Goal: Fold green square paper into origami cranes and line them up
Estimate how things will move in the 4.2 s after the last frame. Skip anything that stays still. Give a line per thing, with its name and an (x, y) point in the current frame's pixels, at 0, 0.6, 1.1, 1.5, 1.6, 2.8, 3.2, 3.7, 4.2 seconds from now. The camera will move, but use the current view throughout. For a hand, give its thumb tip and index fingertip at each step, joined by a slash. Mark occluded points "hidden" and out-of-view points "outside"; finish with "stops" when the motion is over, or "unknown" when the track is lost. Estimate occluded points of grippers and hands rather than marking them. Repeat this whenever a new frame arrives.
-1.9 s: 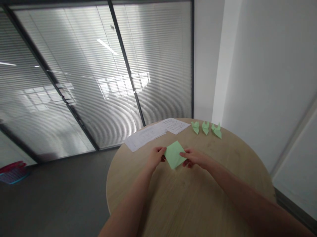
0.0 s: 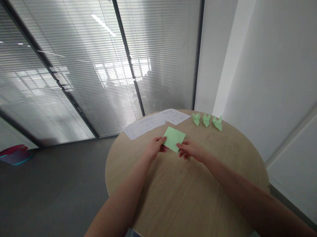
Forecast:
green origami paper: (174, 139) (175, 138) (176, 137) (177, 137) (177, 136) (179, 134) (180, 135) (177, 137) (181, 149)
left hand: (168, 137)/(169, 142) (167, 136)/(166, 132) (167, 136)/(168, 134) (167, 135)/(168, 133) (168, 135)/(168, 133) (167, 136)/(168, 135) (169, 137)/(168, 135) (165, 135)/(166, 134) (171, 140)/(174, 140)
right hand: (175, 145)/(176, 149) (175, 145)/(174, 147) (174, 147)/(173, 146) (174, 146)/(174, 145) (174, 145)/(175, 145) (175, 142)/(175, 142) (175, 142)/(175, 141) (186, 129)/(179, 130) (180, 143)/(178, 136)

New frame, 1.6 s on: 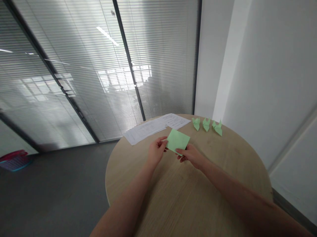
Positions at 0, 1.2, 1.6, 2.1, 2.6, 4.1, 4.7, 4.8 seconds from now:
green origami paper: (177, 142) (180, 139) (181, 140) (178, 142) (182, 155) (183, 159) (182, 159) (184, 155)
left hand: (168, 141)/(168, 138) (167, 141)/(168, 140) (170, 142)/(169, 140) (166, 140)/(167, 139) (172, 146)/(174, 145) (176, 149)/(176, 150) (171, 144)/(169, 149) (167, 141)/(165, 146)
right hand: (175, 150)/(175, 150) (176, 147)/(176, 147) (176, 147)/(176, 146) (186, 135)/(180, 135) (180, 148)/(178, 141) (179, 147)/(179, 151) (180, 146)/(180, 149) (182, 144)/(181, 147)

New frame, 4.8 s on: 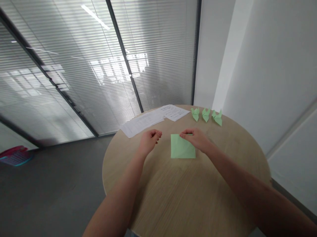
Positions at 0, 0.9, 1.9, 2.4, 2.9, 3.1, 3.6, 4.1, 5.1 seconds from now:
green origami paper: (182, 147) (180, 144) (175, 145) (174, 143) (172, 139) (170, 138) (169, 141) (172, 137) (173, 145)
left hand: (163, 133)/(162, 138) (170, 136)/(171, 141) (169, 138)/(169, 145) (168, 136)/(168, 143) (171, 139)/(170, 138) (169, 137)/(169, 138) (163, 131)/(164, 135) (159, 131)/(163, 133) (172, 141)/(172, 141)
right hand: (180, 136)/(179, 139) (181, 131)/(182, 137) (178, 138)/(178, 142) (181, 135)/(181, 139) (175, 139)/(174, 141) (172, 145)/(173, 147) (172, 148)/(174, 150) (184, 138)/(178, 136) (174, 143)/(172, 140)

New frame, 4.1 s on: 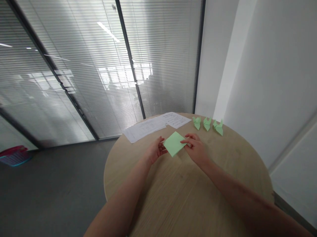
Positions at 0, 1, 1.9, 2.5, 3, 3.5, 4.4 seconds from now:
green origami paper: (174, 144) (175, 152) stops
left hand: (162, 137)/(166, 139) (174, 148)/(174, 148) (174, 145)/(173, 146) (173, 144)/(173, 146) (169, 140)/(172, 145) (174, 146)/(174, 146) (173, 145)/(174, 147)
right hand: (186, 146)/(180, 143) (176, 150)/(174, 147) (178, 146)/(175, 145) (180, 146)/(175, 143) (180, 147)/(174, 145) (180, 144)/(176, 144) (177, 147)/(175, 145)

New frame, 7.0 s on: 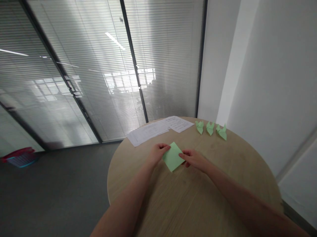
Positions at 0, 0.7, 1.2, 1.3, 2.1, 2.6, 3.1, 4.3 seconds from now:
green origami paper: (173, 157) (179, 146) (177, 156) (176, 154) (176, 155) (178, 156) (179, 149) (180, 166)
left hand: (171, 147)/(170, 149) (169, 142)/(168, 138) (175, 151)/(173, 153) (174, 150)/(173, 152) (175, 150)/(174, 153) (176, 146)/(177, 152) (178, 149)/(179, 149) (169, 157)/(179, 155)
right hand: (178, 156)/(178, 159) (183, 146)/(180, 149) (181, 152)/(179, 152) (183, 151)/(180, 144) (179, 160)/(178, 161) (179, 156)/(180, 158) (182, 148)/(182, 139) (190, 164)/(187, 168)

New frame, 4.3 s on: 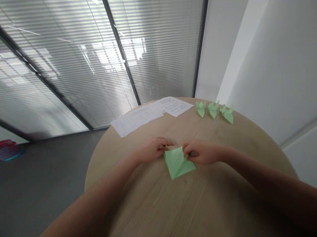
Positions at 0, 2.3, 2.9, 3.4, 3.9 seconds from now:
green origami paper: (178, 162) (177, 153) (181, 161) (186, 160) (186, 161)
right hand: (190, 158)/(187, 164) (185, 155)/(182, 156) (184, 152)/(183, 154) (185, 150)/(186, 152) (189, 153)/(188, 155)

